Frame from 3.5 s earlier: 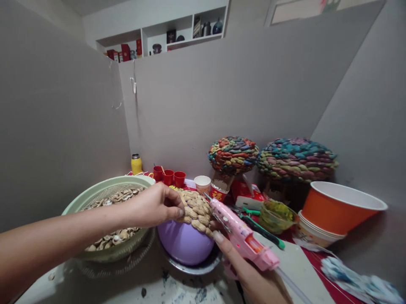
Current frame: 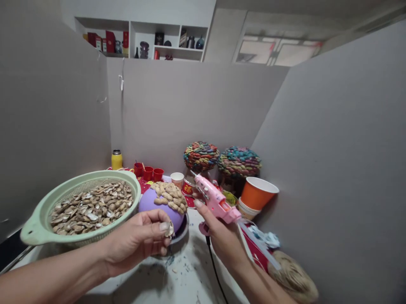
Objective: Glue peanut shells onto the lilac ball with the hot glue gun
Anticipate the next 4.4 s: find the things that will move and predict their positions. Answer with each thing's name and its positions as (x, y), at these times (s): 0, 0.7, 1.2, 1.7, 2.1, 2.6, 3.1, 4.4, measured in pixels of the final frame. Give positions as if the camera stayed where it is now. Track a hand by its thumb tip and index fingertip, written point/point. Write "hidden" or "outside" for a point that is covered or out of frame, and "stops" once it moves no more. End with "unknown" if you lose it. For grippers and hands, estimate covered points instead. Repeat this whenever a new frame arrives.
pink hot glue gun: (215, 198) (212, 270) (212, 277) (207, 288) (223, 273) (217, 273) (210, 274) (218, 283)
peanut shell: (170, 230) (182, 279) (187, 286) (187, 270) (182, 269) (182, 275) (186, 285) (175, 258)
left hand: (173, 228)/(168, 229) (182, 279)/(176, 271) (185, 288)/(181, 280) (188, 288)/(181, 272) (182, 269)/(178, 259) (182, 275)/(179, 264) (185, 288)/(180, 272) (178, 259)/(177, 249)
right hand: (198, 201)/(194, 206) (189, 272)/(187, 276) (190, 281)/(194, 295) (189, 291)/(198, 300) (200, 271)/(198, 289) (195, 272)/(192, 284) (189, 278)/(193, 293) (194, 287)/(190, 294)

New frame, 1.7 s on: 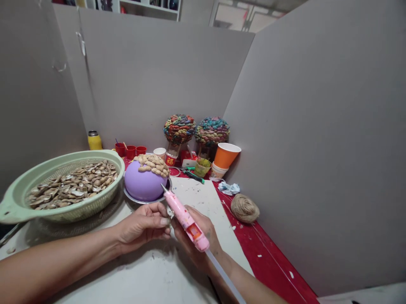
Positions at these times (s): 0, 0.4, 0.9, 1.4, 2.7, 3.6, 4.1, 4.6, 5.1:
pink hot glue gun: (186, 221) (197, 209) (193, 211) (187, 212) (193, 216) (207, 218) (189, 238) (196, 210) (185, 225)
peanut shell: (170, 214) (166, 214) (166, 218) (170, 223) (160, 206) (163, 208) (156, 217) (154, 203) (151, 207)
left hand: (171, 224)/(166, 217) (165, 214)/(162, 209) (166, 217)/(164, 212) (169, 224)/(165, 217) (161, 206)/(161, 201) (162, 210)/(159, 205) (156, 219)/(152, 215) (155, 202)/(149, 201) (152, 207)/(148, 204)
right hand: (172, 227)/(179, 231) (180, 211)/(180, 225) (176, 213)/(174, 223) (172, 218)/(176, 227) (175, 221)/(173, 229) (190, 219)/(193, 228) (178, 250)/(186, 252) (182, 213)/(177, 207) (173, 231)/(177, 237)

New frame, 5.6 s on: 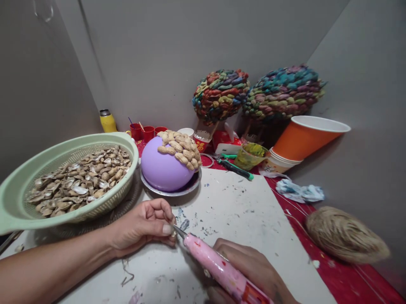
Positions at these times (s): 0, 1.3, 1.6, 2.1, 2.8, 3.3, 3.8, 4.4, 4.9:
peanut shell: (174, 230) (175, 230) (175, 230) (175, 228) (174, 229) (175, 226) (173, 223) (175, 225) (173, 221)
left hand: (174, 231)/(169, 220) (176, 235)/(170, 216) (178, 236)/(170, 216) (176, 233)/(170, 212) (176, 232)/(170, 212) (175, 231)/(169, 210) (174, 227)/(167, 208) stops
right hand: (207, 285)/(219, 290) (209, 272)/(228, 287) (209, 272)/(228, 287) (209, 272)/(229, 290) (207, 271)/(226, 284) (209, 271)/(220, 282) (208, 272)/(225, 285) (209, 272)/(226, 285) (210, 269)/(227, 287)

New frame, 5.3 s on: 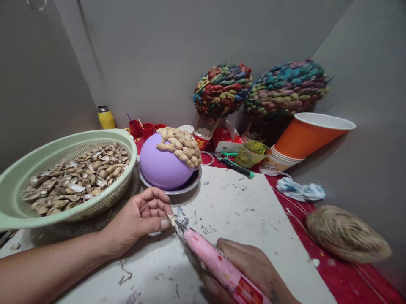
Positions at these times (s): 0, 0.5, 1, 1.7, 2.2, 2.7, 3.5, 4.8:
peanut shell: (172, 220) (171, 218) (172, 218) (172, 226) (174, 229) (173, 231) (173, 225) (171, 219)
left hand: (171, 223)/(167, 203) (172, 223)/(166, 203) (172, 221)/(166, 201) (173, 230)/(169, 208) (172, 234)/(172, 211) (172, 233)/(173, 211) (172, 231)/(171, 208) (172, 222)/(167, 199)

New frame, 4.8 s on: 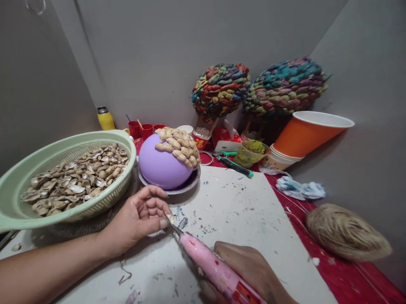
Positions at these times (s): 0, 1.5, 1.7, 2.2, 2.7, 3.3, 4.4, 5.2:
pink hot glue gun: (218, 270) (239, 227) (237, 224) stops
peanut shell: (169, 219) (161, 266) (104, 244) (139, 125) hidden hidden hidden hidden
left hand: (171, 222)/(165, 199) (156, 278)/(155, 221) unknown
right hand: (204, 270)/(221, 284) (248, 241)/(252, 237) (249, 230)/(246, 216) (172, 122)/(169, 114) (169, 128)/(161, 128) (172, 129)/(162, 127) (172, 130)/(163, 128) (179, 145)/(168, 143)

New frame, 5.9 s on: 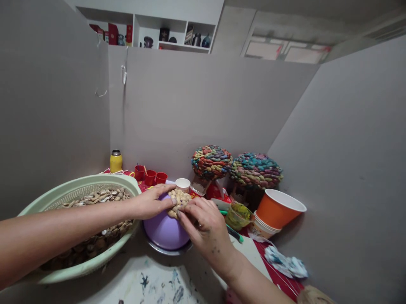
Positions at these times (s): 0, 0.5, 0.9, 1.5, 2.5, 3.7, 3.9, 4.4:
left hand: (175, 202)/(177, 186) (177, 204)/(177, 187) (177, 208)/(176, 186) (178, 208)/(176, 185) (175, 201)/(177, 186) (178, 190)/(177, 186) (178, 192)/(176, 185) (167, 238)/(172, 207)
right hand: (181, 211)/(179, 215) (195, 203)/(190, 203) (185, 210)/(182, 189) (186, 212)/(182, 189) (191, 206)/(187, 196) (196, 204)/(195, 185) (191, 206)/(191, 187) (200, 207)/(194, 191)

